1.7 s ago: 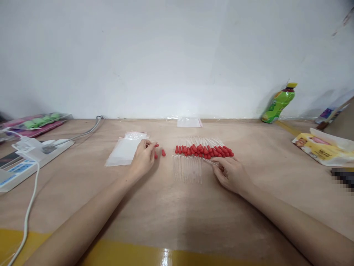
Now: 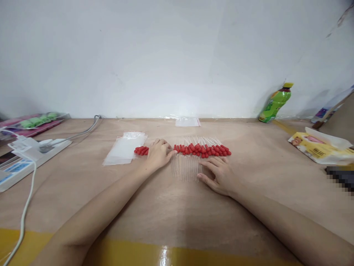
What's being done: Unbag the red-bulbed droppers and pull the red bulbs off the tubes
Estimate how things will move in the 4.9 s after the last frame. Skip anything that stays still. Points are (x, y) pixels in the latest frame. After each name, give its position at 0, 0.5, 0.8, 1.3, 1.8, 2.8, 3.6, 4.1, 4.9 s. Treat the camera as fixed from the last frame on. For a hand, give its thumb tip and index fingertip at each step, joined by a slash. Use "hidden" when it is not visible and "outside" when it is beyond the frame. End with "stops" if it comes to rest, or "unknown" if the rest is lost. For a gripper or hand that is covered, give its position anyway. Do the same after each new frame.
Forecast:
red rubber bulb: (175, 148) (170, 151) (183, 170) (187, 175) (185, 179) (185, 179) (185, 178) (185, 179) (151, 144)
clear dropper tube: hidden (178, 144) (193, 168) (192, 174) (191, 178) (191, 180) (191, 178) (191, 179) (203, 161)
left hand: (176, 152)/(171, 151) (167, 155)/(167, 154) (177, 173)/(179, 171) (190, 180)/(192, 171) (188, 179)/(190, 176) (186, 181)/(187, 180) (188, 179)/(192, 175) (186, 180)/(188, 178) (151, 146)/(155, 141)
right hand: (199, 175)/(199, 164) (205, 167)/(203, 154) (200, 175)/(194, 162) (197, 176)/(191, 172) (194, 179)/(191, 178) (196, 182)/(192, 181) (196, 178)/(191, 178) (197, 180)/(193, 179) (209, 166)/(204, 160)

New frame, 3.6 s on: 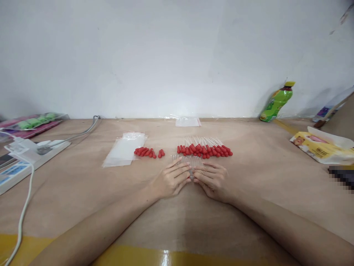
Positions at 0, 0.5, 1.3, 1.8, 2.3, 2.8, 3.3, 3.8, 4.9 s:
red rubber bulb: (186, 180) (186, 180) (151, 145) (156, 151) (157, 153) hidden hidden hidden hidden
clear dropper tube: (192, 179) (193, 180) (204, 162) (205, 161) (205, 162) (209, 175) hidden hidden hidden
red rubber bulb: (179, 149) (179, 149) (179, 149) (179, 149) (179, 149) (179, 149) (179, 148) (178, 152) (189, 174)
clear dropper tube: hidden hidden hidden hidden hidden hidden hidden (183, 144) (193, 173)
left hand: (189, 180)/(193, 176) (187, 182)/(189, 179) (151, 147)/(155, 142) (157, 152)/(161, 152) (157, 154)/(160, 151) (177, 156)/(176, 151) (184, 149)/(180, 150) (174, 155)/(173, 156) (189, 176)/(193, 169)
right hand: (197, 179)/(193, 179) (198, 181)/(195, 180) (210, 166)/(205, 160) (212, 166)/(209, 165) (213, 165)/(209, 164) (203, 180)/(204, 173) (200, 179)/(201, 167) (205, 170)/(203, 160) (197, 176)/(193, 170)

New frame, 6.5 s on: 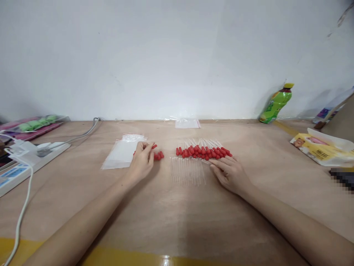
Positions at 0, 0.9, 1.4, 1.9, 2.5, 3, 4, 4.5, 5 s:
red rubber bulb: (154, 146) (151, 153) hidden hidden hidden hidden hidden hidden hidden
clear dropper tube: (207, 162) (208, 174) hidden hidden hidden hidden hidden hidden hidden
red rubber bulb: (178, 152) (178, 152) (178, 150) (170, 150) (186, 172) (188, 176) (188, 181) (184, 179) (156, 148)
clear dropper tube: hidden hidden hidden (173, 142) (197, 172) (195, 175) (194, 180) (200, 178) (212, 163)
left hand: (154, 150)/(158, 144) (160, 155)/(157, 153) (180, 154)/(175, 154) (170, 151)/(166, 155) (181, 175)/(184, 173) (192, 179)/(194, 172) (191, 181)/(193, 181) (184, 179)/(187, 178) (156, 149)/(159, 144)
right hand: (214, 165)/(210, 162) (207, 174)/(208, 171) (203, 180)/(205, 171) (206, 174)/(206, 165) (203, 179)/(196, 167) (200, 177)/(193, 173) (199, 182)/(195, 183) (209, 179)/(203, 178) (220, 167)/(218, 168)

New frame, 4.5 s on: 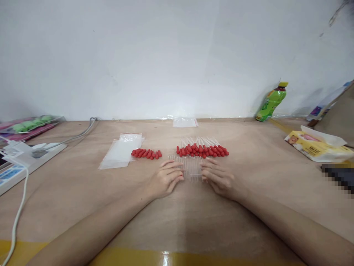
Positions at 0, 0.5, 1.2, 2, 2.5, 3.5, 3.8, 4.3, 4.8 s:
red rubber bulb: (181, 177) (154, 147) (156, 153) hidden hidden hidden hidden hidden hidden
clear dropper tube: (197, 176) (209, 161) (208, 173) hidden hidden hidden hidden hidden hidden
red rubber bulb: (178, 150) (178, 150) (178, 150) (173, 145) (184, 171) (188, 176) (188, 177) (187, 179) (144, 145)
clear dropper tube: hidden hidden hidden (176, 139) (196, 171) (193, 176) (193, 177) (195, 179) (209, 161)
left hand: (182, 177)/(185, 176) (154, 148)/(156, 144) (164, 154)/(162, 151) (173, 144)/(170, 149) (181, 174)/(182, 172) (190, 180)/(193, 175) (190, 180)/(191, 177) (187, 181)/(189, 178) (141, 145)/(144, 141)
right hand: (206, 177)/(200, 176) (217, 165)/(215, 166) (205, 173)/(207, 171) (205, 171)/(205, 165) (201, 176)/(196, 161) (196, 179)/(192, 178) (197, 180)/(193, 179) (204, 181)/(198, 180) (217, 164)/(212, 161)

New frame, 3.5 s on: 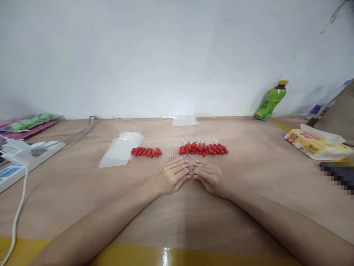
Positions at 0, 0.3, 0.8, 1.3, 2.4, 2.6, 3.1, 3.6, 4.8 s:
red rubber bulb: (188, 174) (188, 175) (187, 177) (143, 143) hidden hidden hidden hidden hidden
clear dropper tube: (192, 174) (192, 175) (194, 177) (209, 159) (208, 169) hidden hidden hidden hidden
red rubber bulb: hidden hidden hidden hidden hidden (181, 147) (182, 146) (178, 163) (188, 175)
clear dropper tube: hidden hidden hidden hidden hidden hidden hidden (192, 158) (192, 175)
left hand: (190, 177)/(192, 173) (189, 178)/(191, 175) (186, 179)/(189, 176) (141, 143)/(144, 139) (181, 153)/(176, 150) (191, 154)/(183, 146) (187, 145)/(184, 147) (172, 167)/(173, 163) (188, 180)/(193, 172)
right hand: (195, 177)/(191, 176) (197, 178)/(192, 177) (204, 179)/(197, 177) (217, 162)/(211, 159) (205, 168)/(206, 165) (200, 174)/(202, 163) (204, 167)/(203, 160) (202, 171)/(203, 153) (195, 177)/(189, 174)

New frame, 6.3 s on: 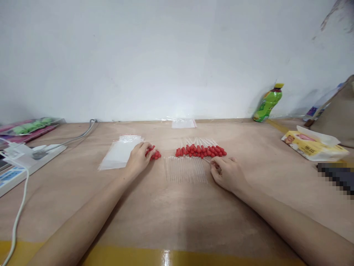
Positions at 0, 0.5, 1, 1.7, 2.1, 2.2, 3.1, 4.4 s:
clear dropper tube: (209, 161) (210, 172) hidden hidden hidden hidden hidden hidden
red rubber bulb: (178, 152) (178, 152) (179, 151) (180, 172) (183, 175) (184, 176) (186, 180) (145, 149)
clear dropper tube: hidden hidden hidden (193, 169) (194, 175) (193, 176) (192, 181) (212, 164)
left hand: (153, 150)/(152, 150) (153, 146)/(154, 144) (182, 154)/(177, 153) (175, 175)/(176, 172) (182, 182)/(184, 170) (187, 183)/(190, 171) (186, 182)/(190, 182) (147, 152)/(146, 149)
right hand: (215, 165)/(213, 166) (209, 170)/(208, 169) (204, 172)/(205, 165) (201, 178)/(196, 161) (198, 177)/(194, 174) (198, 177)/(194, 175) (197, 183)/(192, 182) (218, 168)/(216, 169)

